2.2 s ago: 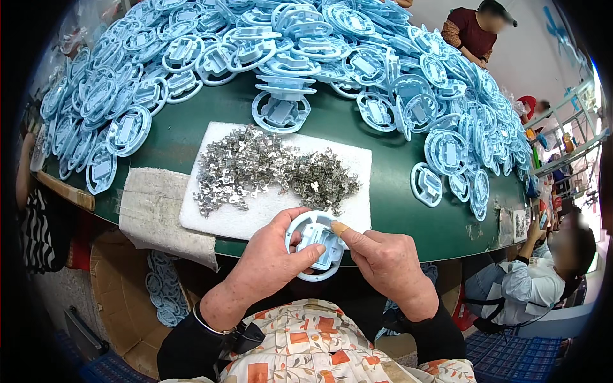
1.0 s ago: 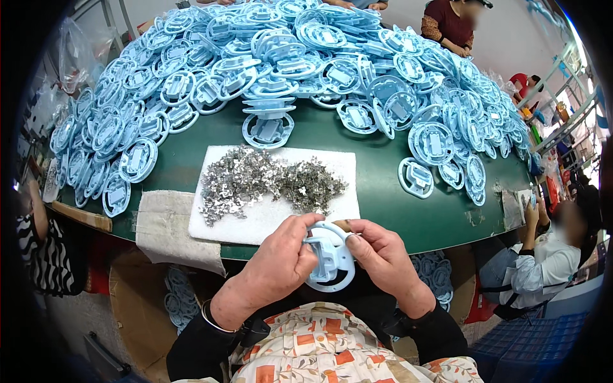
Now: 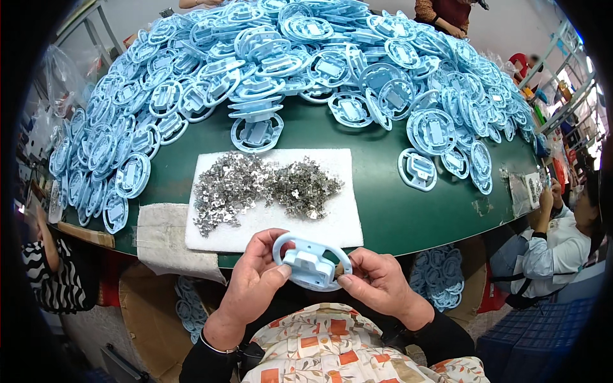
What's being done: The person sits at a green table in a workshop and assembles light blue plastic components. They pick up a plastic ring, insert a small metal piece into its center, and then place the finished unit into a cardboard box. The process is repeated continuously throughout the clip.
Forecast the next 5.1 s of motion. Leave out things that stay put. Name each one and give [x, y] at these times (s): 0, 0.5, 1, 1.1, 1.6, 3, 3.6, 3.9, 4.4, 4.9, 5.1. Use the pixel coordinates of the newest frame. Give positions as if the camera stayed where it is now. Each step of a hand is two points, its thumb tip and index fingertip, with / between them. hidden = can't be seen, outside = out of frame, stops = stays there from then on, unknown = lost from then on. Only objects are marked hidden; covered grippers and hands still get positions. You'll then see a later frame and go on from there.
light blue plastic ring: [312, 262] [302, 271] [317, 283] [319, 281] [316, 255] [323, 259] [327, 271] [289, 261] [284, 267] [281, 299] [270, 298]
thin metal pick tool: [314, 240] [330, 219] [353, 222] [359, 222] [364, 227] [371, 228] [361, 229] [366, 234] [334, 226] [262, 226] [250, 223]
small metal contact piece: hidden [321, 216] [332, 238] [332, 236] [343, 236] hidden hidden hidden hidden hidden hidden
left hand: [285, 264]/[285, 231] [297, 249]/[301, 247] [325, 236]/[328, 245] [327, 239]/[330, 245] [306, 234]/[312, 223] [304, 238]/[313, 223] [315, 262]/[323, 233] [287, 234]/[316, 233] [284, 243]/[312, 251] [266, 288]/[279, 264] [256, 289]/[267, 263]
right hand: [336, 280]/[339, 275] [332, 222]/[336, 217] [342, 244]/[345, 236] [343, 244]/[345, 235] [349, 242]/[350, 236] [348, 238]/[346, 241] [342, 245]/[339, 253] [339, 239]/[329, 241] [303, 253]/[318, 246] [260, 231]/[259, 221] [252, 227]/[252, 218]

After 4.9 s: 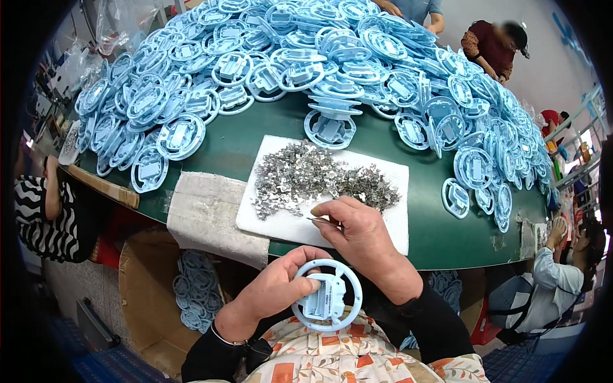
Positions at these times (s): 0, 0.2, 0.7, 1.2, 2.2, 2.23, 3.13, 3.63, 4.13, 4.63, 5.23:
light blue plastic ring: [327, 295] [316, 293] [305, 284] [330, 274] [343, 260] stops
thin metal pick tool: [323, 220] [305, 215] [304, 219] [364, 237] [358, 239] [358, 238] [365, 245] hidden hidden hidden hidden
left hand: [317, 282]/[328, 260] [305, 282]/[317, 258] [295, 249]/[305, 246] [330, 239]/[331, 235] [339, 230]/[342, 222] [339, 230]/[342, 222] [338, 229]/[340, 223] stops
right hand: [320, 225]/[320, 215] [307, 220]/[308, 211] [309, 222]/[312, 217] [342, 238]/[344, 239] [363, 248]/[367, 241] [363, 247]/[368, 241] [374, 257]/[366, 235] [375, 261]/[360, 238] [377, 260]/[361, 239] [378, 260]/[371, 247] [381, 254]/[361, 237]

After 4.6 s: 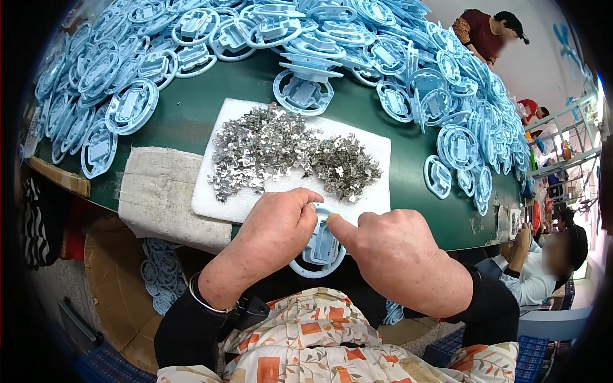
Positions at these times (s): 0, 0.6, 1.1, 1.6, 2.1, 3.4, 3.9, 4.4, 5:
light blue plastic ring: [320, 243] [322, 242] [321, 244] [330, 245] [361, 260] [180, 287] hidden hidden hidden
light blue plastic ring: [303, 93] [303, 93] [303, 93] [303, 93] [303, 93] [303, 93] [303, 93] [297, 75] [193, 59]
left hand: [309, 207]/[315, 200] [310, 206]/[315, 200] [312, 208]/[315, 202] [320, 210]/[331, 206] [346, 242]/[359, 206] [163, 272]/[214, 258] [136, 203]/[139, 202] [310, 97]/[300, 92] [198, 54]/[190, 53]
right hand: [361, 246]/[352, 231] [364, 239]/[341, 220] [367, 241]/[338, 219] [369, 225]/[367, 207] [391, 231]/[367, 221] [398, 213]/[389, 213] stops

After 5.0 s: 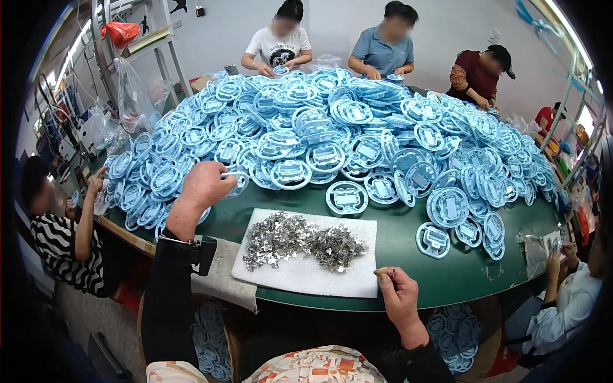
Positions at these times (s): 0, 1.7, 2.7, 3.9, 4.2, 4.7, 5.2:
light blue plastic ring: [230, 182] [299, 320] [293, 307] [320, 295] [329, 289] [327, 289] [332, 268]
thin metal pick tool: hidden [294, 258] [301, 265] [376, 281] [390, 288] [352, 286] [372, 282]
small metal contact piece: hidden hidden [295, 267] [360, 287] [366, 289] [346, 291] [351, 290]
left hand: [231, 180]/[227, 178] [299, 307]/[308, 307] [292, 281]/[296, 279] [310, 278]/[321, 272] [318, 274]/[328, 268] [316, 271]/[325, 265] [307, 256]/[317, 245]
right hand: [382, 275]/[378, 275] [300, 264]/[297, 257] [303, 271]/[306, 265] [368, 295]/[368, 289] [374, 295]/[375, 291] [354, 290]/[353, 285] [354, 297]/[355, 295]

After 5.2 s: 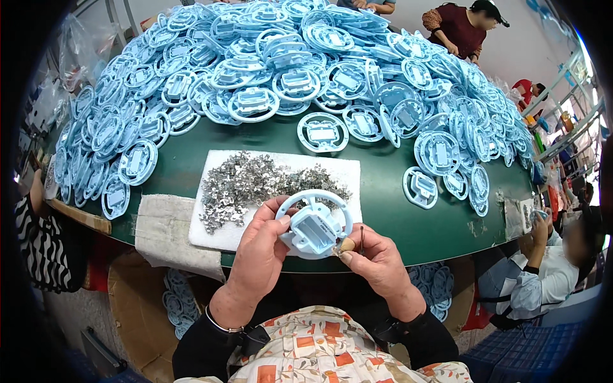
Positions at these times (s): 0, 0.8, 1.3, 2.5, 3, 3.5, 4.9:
light blue plastic ring: [313, 224] [323, 260] [318, 259] [319, 260] [321, 260] [334, 271] [344, 263]
thin metal pick tool: [362, 239] [371, 241] [344, 247] hidden hidden [359, 236] hidden
left hand: [281, 211]/[290, 195] [327, 256]/[327, 231] [322, 247]/[318, 230] [318, 244]/[317, 232] [318, 244]/[316, 230] [326, 256]/[331, 233] [314, 263]/[319, 236]
right hand: [341, 259]/[342, 257] [355, 256]/[351, 251] [344, 252]/[345, 244] [355, 263]/[340, 241] [360, 262]/[344, 243] [355, 251]/[345, 248] [368, 283]/[367, 278]

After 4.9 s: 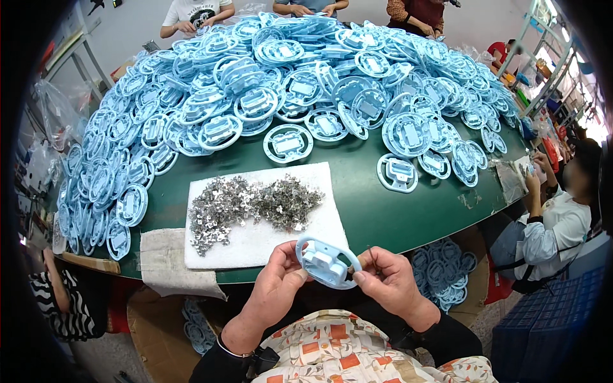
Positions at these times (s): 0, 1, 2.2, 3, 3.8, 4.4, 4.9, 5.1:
light blue plastic ring: [328, 262] [283, 257] [273, 229] [266, 259] [296, 273] [302, 280] [302, 256] [301, 250]
thin metal pick tool: hidden hidden hidden [343, 207] [329, 215] [317, 221] [362, 223] [354, 238]
small metal contact piece: hidden hidden hidden hidden [297, 229] [309, 246] [346, 242] [339, 257]
left hand: [299, 266]/[302, 241] [274, 228]/[278, 230] [270, 203]/[273, 201] [272, 226]/[270, 220] [298, 237]/[299, 239] [305, 250]/[303, 248] [293, 241]/[303, 227] [294, 234]/[300, 221]
right hand: [353, 277]/[353, 273] [319, 196]/[323, 192] [297, 219]/[308, 217] [351, 220]/[349, 212] [309, 233]/[308, 232] [317, 242]/[317, 246] [352, 241]/[348, 240] [344, 254]/[337, 250]

